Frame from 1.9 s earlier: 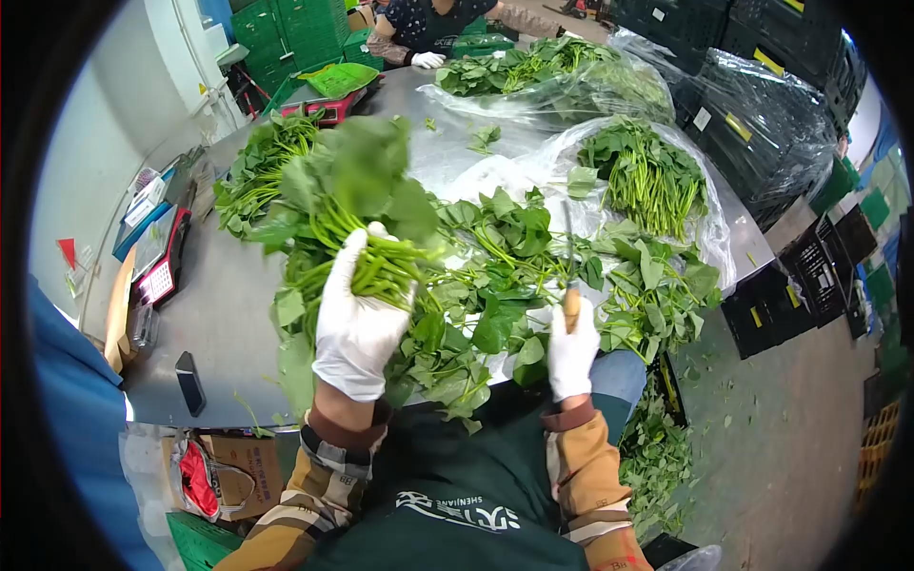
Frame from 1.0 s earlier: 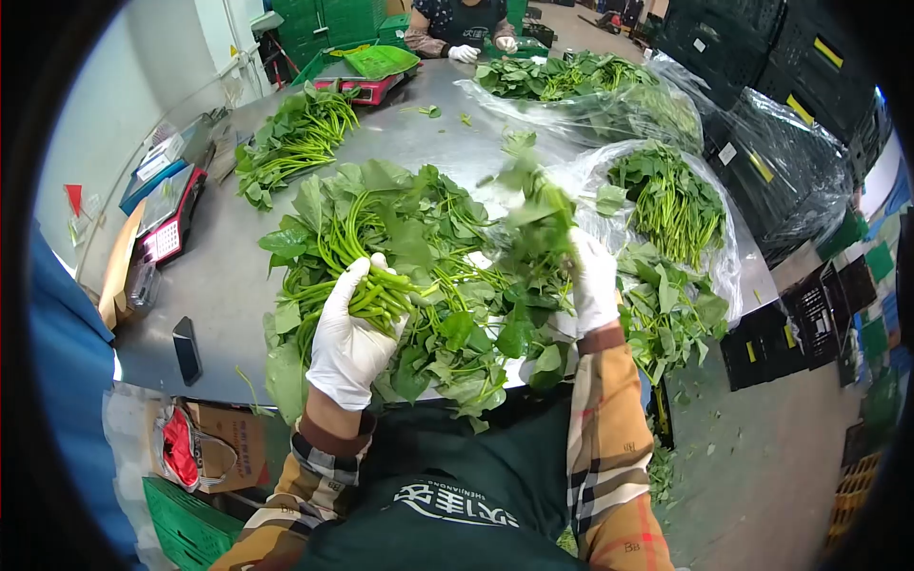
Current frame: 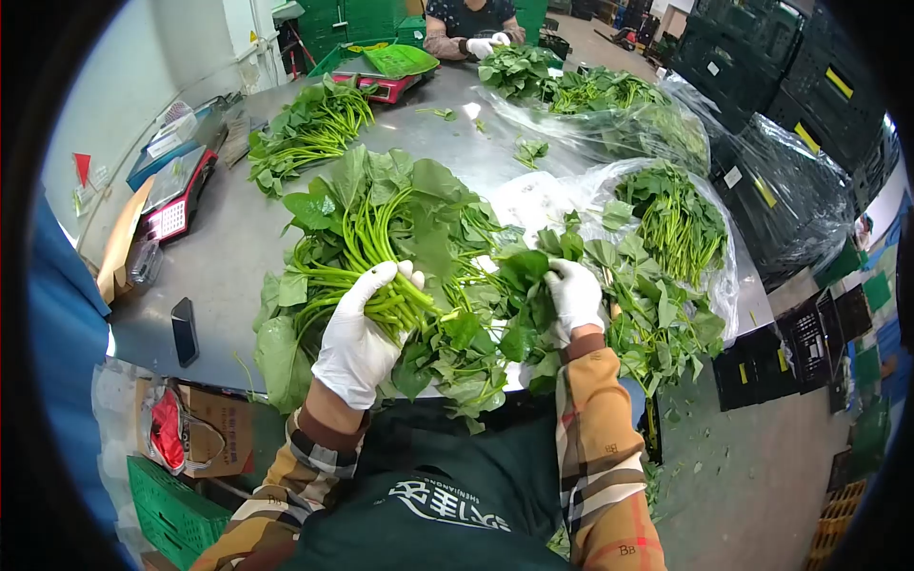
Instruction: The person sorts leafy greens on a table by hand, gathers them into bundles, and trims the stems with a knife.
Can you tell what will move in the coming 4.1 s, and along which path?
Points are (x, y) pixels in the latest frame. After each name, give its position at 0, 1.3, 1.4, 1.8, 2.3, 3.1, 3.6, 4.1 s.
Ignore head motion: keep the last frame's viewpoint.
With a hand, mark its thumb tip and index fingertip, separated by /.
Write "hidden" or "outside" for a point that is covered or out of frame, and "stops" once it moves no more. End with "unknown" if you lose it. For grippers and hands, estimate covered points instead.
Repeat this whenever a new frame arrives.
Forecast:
fanned bunch of leafy greens: (364, 257) (421, 280) (424, 280) (389, 266) (367, 252) (249, 280) (220, 265) (227, 260)
left hand: (383, 268)/(389, 263) (453, 324)/(479, 308) (452, 323)/(475, 308) (416, 290)/(431, 276) (419, 313)/(431, 294) (223, 314)/(220, 310) (263, 285)/(275, 284) (273, 283)/(284, 282)
right hand: (551, 273)/(559, 251) (530, 246)/(528, 223) (524, 248)/(520, 225) (496, 319)/(489, 301) (500, 327)/(499, 328) (510, 335)/(511, 325) stops

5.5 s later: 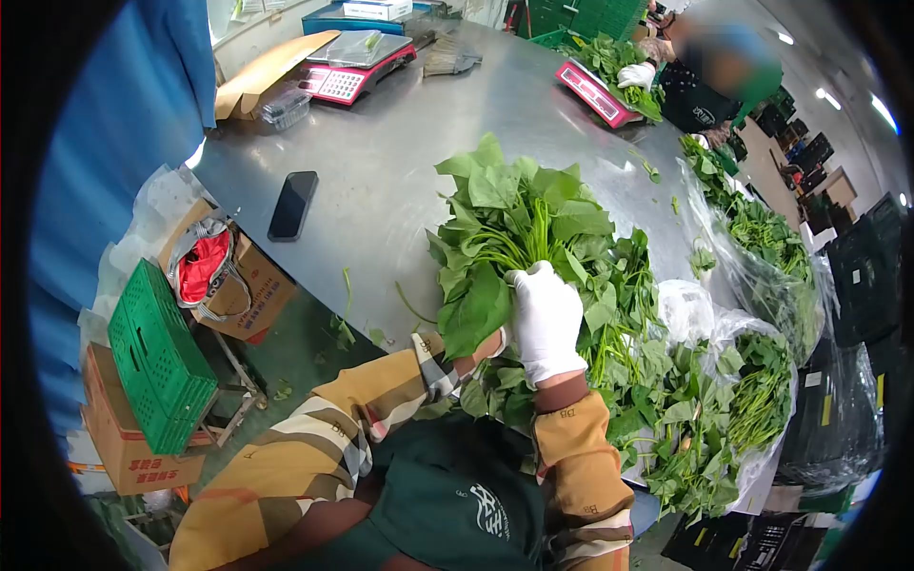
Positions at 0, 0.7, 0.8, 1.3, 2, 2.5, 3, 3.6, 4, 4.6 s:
fanned bunch of leafy greens: (521, 236) (522, 236) (523, 235) (525, 237) (520, 227) (528, 227) (427, 151) (535, 88) (540, 115) (540, 115)
left hand: (517, 312)/(513, 288) (544, 313)/(551, 298) (549, 317)/(556, 302) (530, 292)/(539, 287) (541, 287)/(553, 282) (543, 294)/(554, 291) (487, 202)/(498, 199) (571, 116)/(545, 129) (581, 215)/(575, 190) (687, 391)/(698, 370)
right hand: (525, 293)/(517, 280) (524, 304)/(528, 298) (520, 305)/(526, 298) (473, 312)/(471, 293) (523, 268)/(528, 253) (491, 309)/(503, 298) (612, 391)/(621, 390) (605, 394)/(616, 388) (610, 392)/(620, 388) (683, 431)/(688, 414)

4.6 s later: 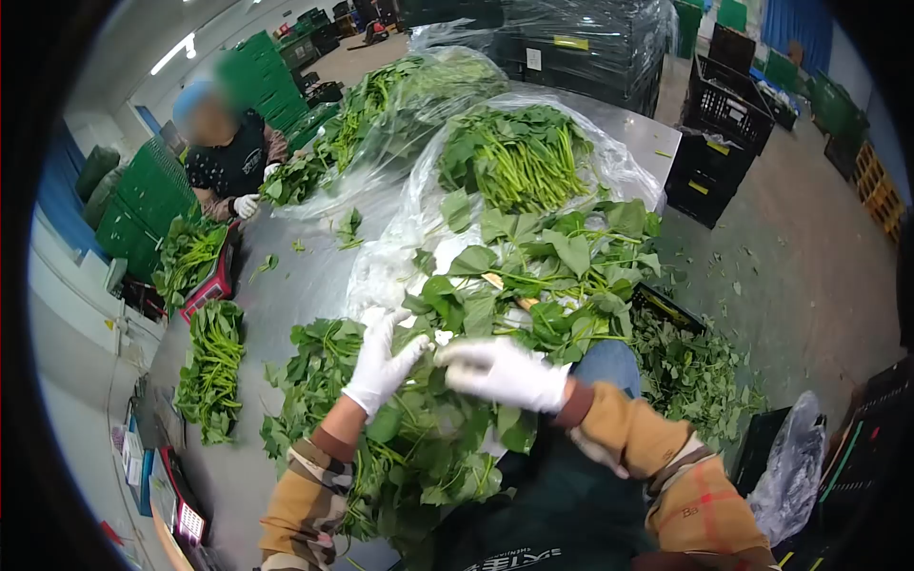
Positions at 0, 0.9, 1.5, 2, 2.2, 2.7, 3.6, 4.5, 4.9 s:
thick bundle of long-stemmed greens: (517, 157) (516, 160) (505, 64) (509, 6) outside (386, 203) (386, 366) (364, 411) outside
left hand: (424, 343)/(409, 315) (509, 154)/(514, 162) (488, 35)/(498, 46) outside unknown
right hand: (458, 376)/(447, 355) (536, 153)/(542, 166) (529, 33)/(512, 48) outside unknown

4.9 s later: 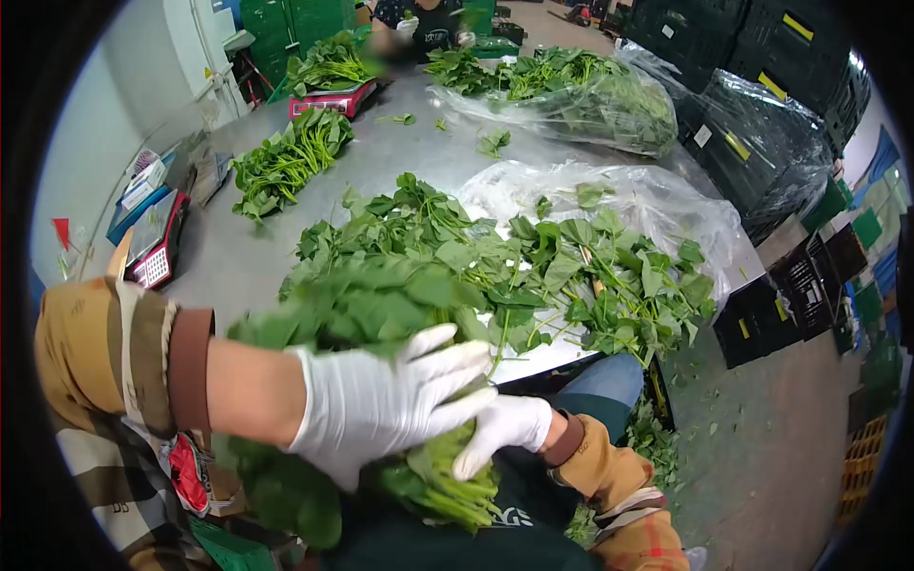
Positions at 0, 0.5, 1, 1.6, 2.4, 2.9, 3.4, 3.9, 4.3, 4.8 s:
wooden-handled knife: (594, 278) (594, 278) (594, 278) (594, 278) (594, 278) (594, 278) (596, 283) (714, 325) (629, 311) (617, 292)
thick bundle of long-stemmed greens: (371, 400) (380, 473) (388, 424) (435, 380) (458, 411) (457, 401) (497, 274) (590, 278) (582, 279) (575, 284)
left hand: (373, 467)/(487, 391) (378, 501)/(436, 418) (393, 416)/(442, 376) (344, 370)/(349, 334) (340, 409)/(342, 352) (354, 401)/(354, 337) (489, 268)/(487, 192) (608, 307)/(616, 264) (602, 320)/(605, 268) (597, 304)/(604, 270)
right hand: (457, 475)/(408, 430) (418, 471)/(397, 467) (499, 341)/(448, 375) (553, 410)/(562, 373) (564, 357)/(540, 344) (512, 344)/(527, 305) (599, 292)/(609, 299) (701, 343)/(697, 341) (621, 336)/(627, 336) (621, 315)/(623, 321)

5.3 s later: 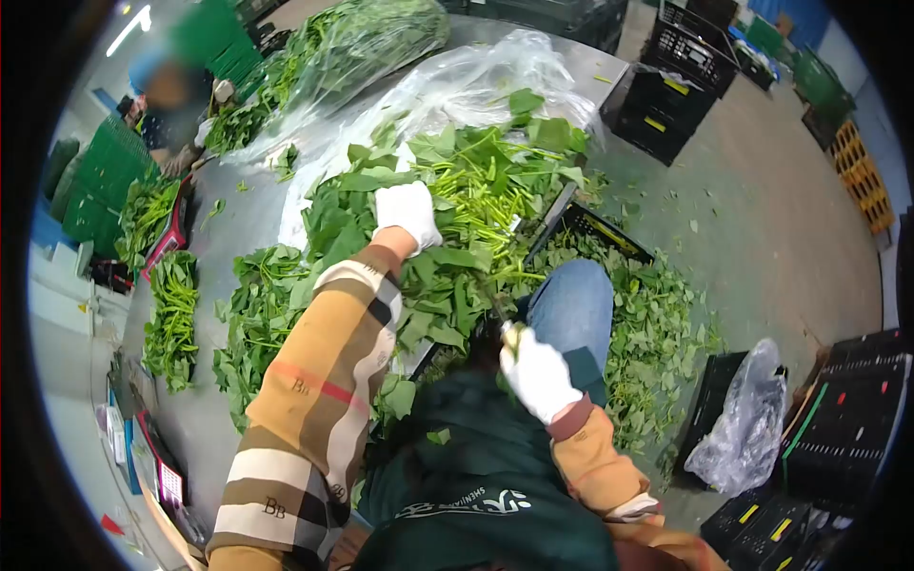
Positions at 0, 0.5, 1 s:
wooden-handled knife: (498, 310) (470, 255) (512, 285)
thick bundle of long-stemmed greens: (407, 243) (393, 251) (365, 255)
left hand: (434, 237)/(419, 207) (432, 244)/(419, 210) (375, 234)/(357, 184)
right hand: (504, 345)/(521, 337) (467, 270)/(481, 268) (509, 329)/(526, 327)

